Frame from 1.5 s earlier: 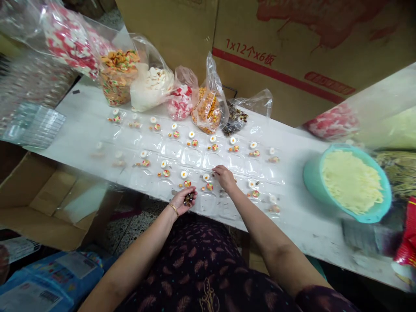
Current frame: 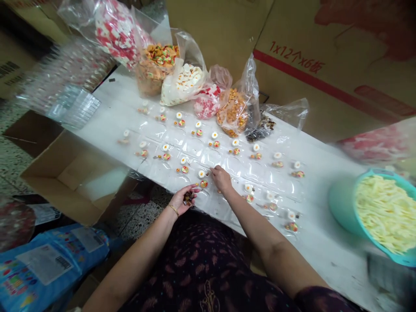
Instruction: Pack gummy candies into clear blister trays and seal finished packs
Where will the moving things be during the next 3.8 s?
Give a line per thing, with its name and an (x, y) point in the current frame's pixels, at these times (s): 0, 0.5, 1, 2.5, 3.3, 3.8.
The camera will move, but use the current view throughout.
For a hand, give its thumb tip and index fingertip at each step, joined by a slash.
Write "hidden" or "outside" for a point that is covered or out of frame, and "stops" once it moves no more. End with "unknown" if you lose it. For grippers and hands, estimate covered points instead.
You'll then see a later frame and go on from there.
handful of dark brown gummy candies: (189, 198) (192, 192) (177, 190) (162, 177) (215, 195) (219, 199)
left hand: (192, 187)/(195, 185) (193, 182)/(198, 182) (178, 180)/(184, 179) (165, 167)/(171, 165) (220, 187)/(223, 182) (223, 191)/(225, 186)
right hand: (213, 172)/(209, 171) (196, 186)/(191, 185) (193, 164)/(193, 163) (173, 163)/(169, 161) (305, 169)/(300, 165) (304, 162)/(294, 161)

